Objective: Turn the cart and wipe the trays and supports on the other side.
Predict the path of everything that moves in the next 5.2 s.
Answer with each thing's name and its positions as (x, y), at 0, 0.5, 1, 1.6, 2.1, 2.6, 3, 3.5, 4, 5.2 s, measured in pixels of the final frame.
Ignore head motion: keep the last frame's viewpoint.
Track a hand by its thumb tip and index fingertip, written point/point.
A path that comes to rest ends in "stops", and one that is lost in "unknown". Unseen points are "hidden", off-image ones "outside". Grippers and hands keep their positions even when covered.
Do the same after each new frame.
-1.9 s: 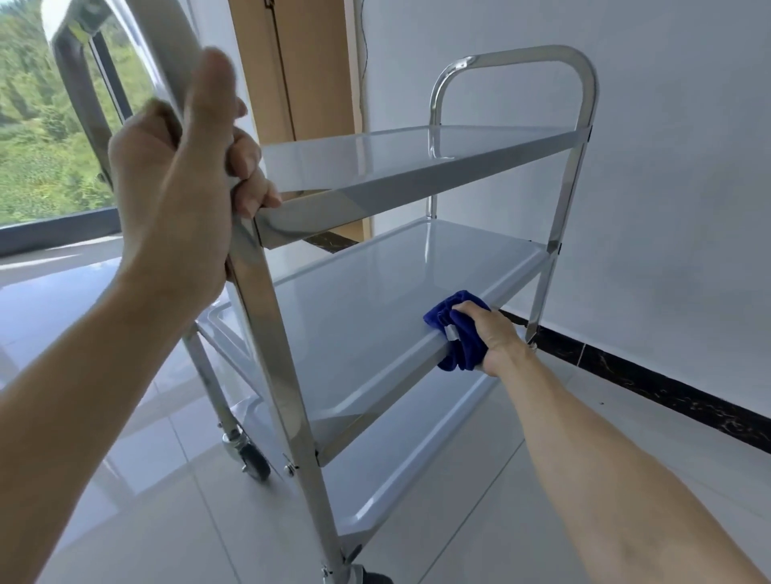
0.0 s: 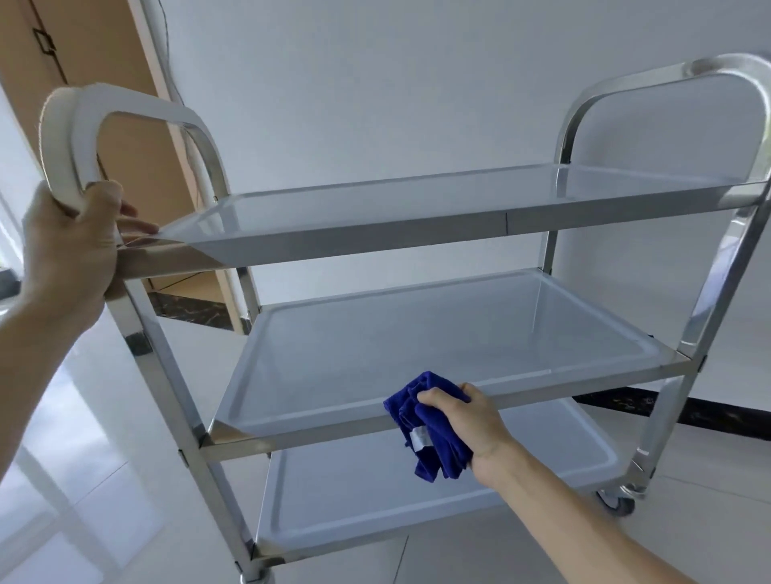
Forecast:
three-tier steel cart: (434, 343) (400, 307) (451, 307) (439, 285) (417, 277) stops
blue rag: (430, 424) (405, 389) (454, 375) (335, 145) (297, 194) (405, 204) (335, 206) (473, 202) (449, 202) (408, 209)
right hand: (417, 401)/(431, 398) (395, 364)/(413, 368) (444, 350)/(465, 357) (310, 166)/(333, 127) (255, 213)/(297, 187) (401, 231)/(405, 177) (359, 233)/(339, 188) (481, 236)/(472, 186) (451, 228)/(462, 189) (433, 229)/(417, 189)

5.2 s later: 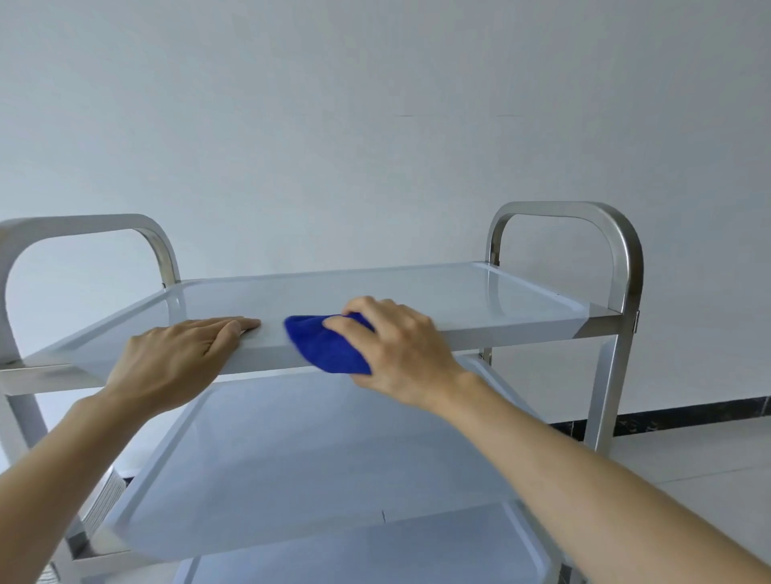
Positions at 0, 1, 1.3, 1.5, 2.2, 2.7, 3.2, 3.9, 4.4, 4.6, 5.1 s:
blue rag: (331, 342) (570, 320) (623, 317) (717, 321) (596, 448) (599, 402) (593, 474) (564, 574) (565, 531) (558, 576) (544, 460)
left hand: (228, 317)/(256, 314) (462, 334)/(437, 335) (462, 333)/(439, 333) (461, 332)/(439, 330) (460, 332)/(440, 323) (460, 333)/(440, 317) (515, 476)/(517, 438) (493, 485)/(491, 463) (490, 479)/(489, 461) (488, 486)/(489, 461) (427, 494)/(430, 462)
right hand: (361, 360)/(338, 321) (587, 347)/(576, 299) (602, 330)/(629, 286) (719, 295)/(728, 285) (563, 435)/(604, 418) (566, 393)/(609, 375) (566, 472)/(593, 437) (538, 566)/(562, 549) (539, 523)/(568, 508) (535, 566)/(556, 547) (532, 485)/(527, 424)

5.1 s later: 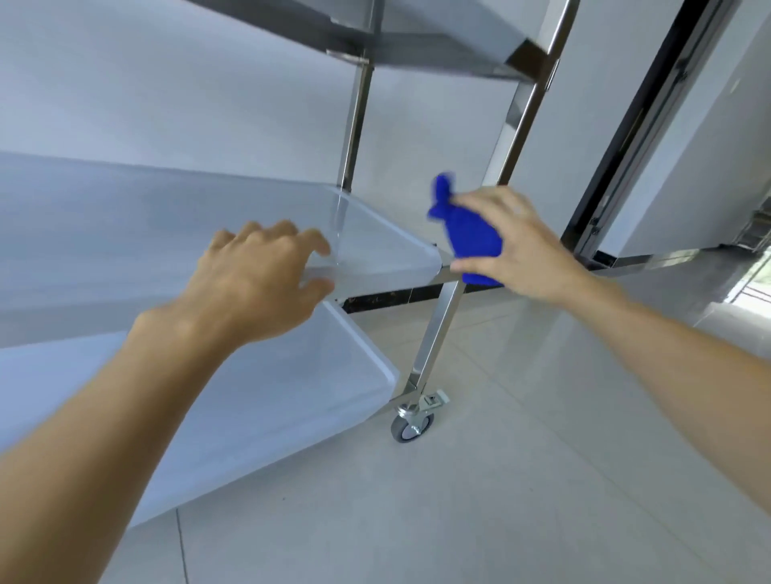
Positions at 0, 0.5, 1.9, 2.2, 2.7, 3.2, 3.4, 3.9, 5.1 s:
blue rag: (467, 235) (411, 269) (281, 283) (291, 279) (120, 295) (12, 291) (181, 271) (272, 275) (125, 294)
left hand: (331, 274)/(328, 243) (180, 348)/(226, 270) (235, 287)/(250, 249) (304, 288)/(300, 232) (129, 309)/(130, 250) (41, 319)/(56, 248) (189, 298)/(207, 249) (259, 293)/(282, 247) (134, 311)/(157, 251)
right hand: (449, 265)/(452, 197) (397, 298)/(398, 236) (278, 318)/(281, 204) (345, 235)/(319, 247) (349, 261)/(335, 251) (240, 292)/(218, 218) (272, 287)/(237, 243) (346, 294)/(317, 258) (379, 295)/(338, 248)

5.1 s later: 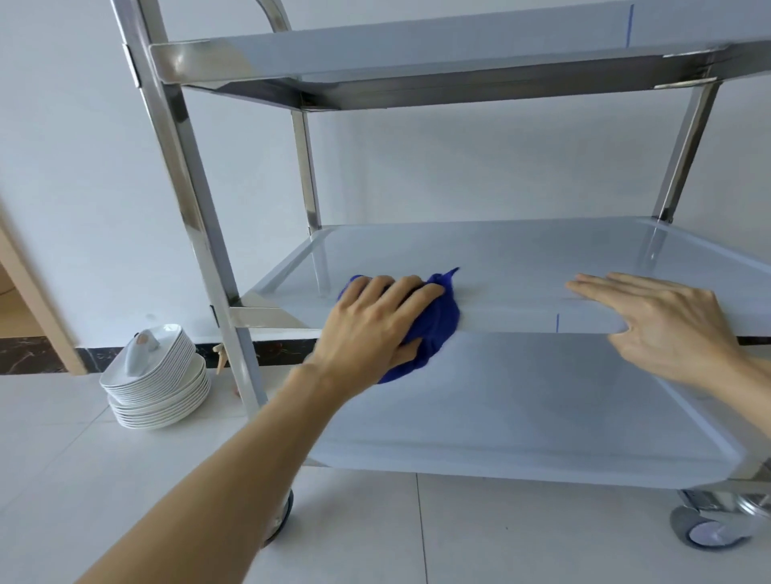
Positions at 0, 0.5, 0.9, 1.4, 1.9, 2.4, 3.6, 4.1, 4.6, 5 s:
blue rag: (410, 319) (285, 329) (169, 302) (247, 358) (273, 435) (270, 415) (344, 432) (328, 440) (315, 458) (314, 451)
left hand: (415, 331)/(429, 289) (289, 321)/(309, 292) (145, 283)/(134, 265) (278, 349)/(223, 318) (292, 409)/(261, 405) (293, 395)/(256, 390) (332, 399)/(324, 387) (285, 407)/(275, 436) (274, 399)/(265, 396) (267, 397)/(263, 400)
right hand: (628, 335)/(576, 283) (428, 338)/(423, 259) (378, 311)/(340, 275) (378, 313)/(340, 278) (380, 312)/(341, 278) (381, 311)/(344, 280) (404, 424)/(404, 433) (305, 473)/(297, 407) (300, 494)/(289, 422) (278, 486)/(287, 427)

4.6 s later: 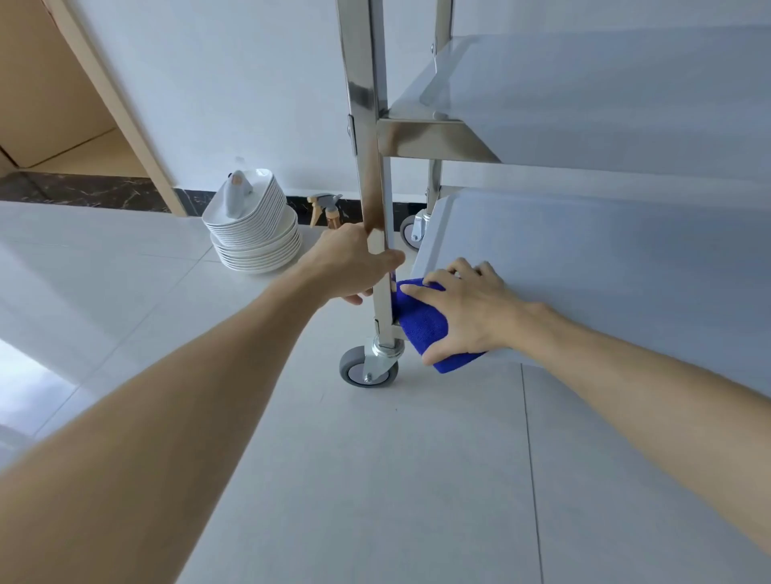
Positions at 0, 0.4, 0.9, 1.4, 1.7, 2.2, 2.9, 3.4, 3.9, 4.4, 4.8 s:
blue rag: (436, 323) (432, 316) (542, 337) (477, 329) (676, 371) (716, 379) (691, 367) (669, 363) outside outside outside
left hand: (401, 250)/(384, 247) (393, 247)/(386, 250) (395, 248)/(384, 243) (395, 251)/(375, 245) (398, 253)/(372, 261) (555, 342)/(543, 309) (560, 358)/(555, 313) (560, 352)/(560, 312) (562, 355)/(556, 313) (741, 387)/(707, 329) (746, 382)/(713, 328)
right hand: (420, 355)/(405, 282) (392, 343)/(401, 286) (520, 364)/(513, 311) (463, 360)/(449, 302) (667, 420)/(656, 338) (695, 416)/(684, 330) (677, 398)/(665, 338) (643, 389)/(645, 330) outside outside outside

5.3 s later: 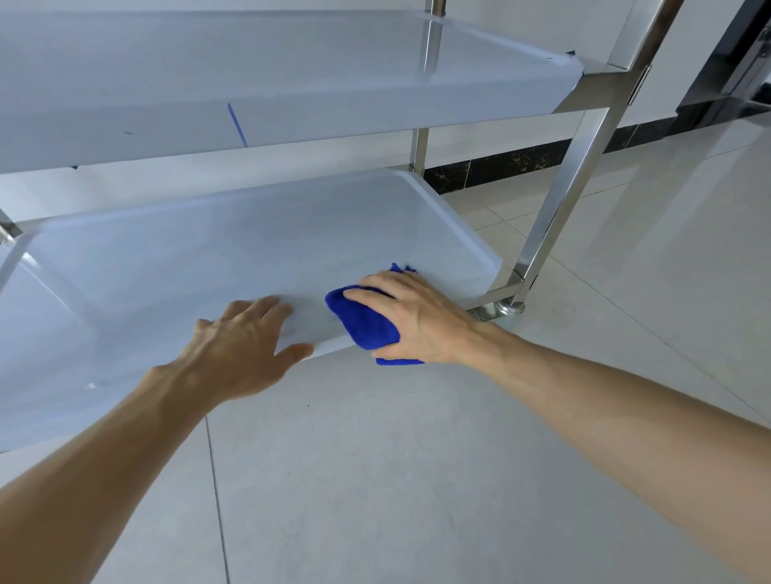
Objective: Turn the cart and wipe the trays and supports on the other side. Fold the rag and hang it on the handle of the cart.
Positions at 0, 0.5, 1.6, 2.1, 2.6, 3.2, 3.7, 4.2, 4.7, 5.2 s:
three-tier steel cart: (175, 66) (175, 66) (175, 66) (175, 66) outside outside outside outside hidden hidden
blue rag: (377, 315) (479, 290) outside hidden outside outside outside outside hidden hidden
right hand: (377, 351)/(353, 290) (471, 320)/(452, 263) unknown

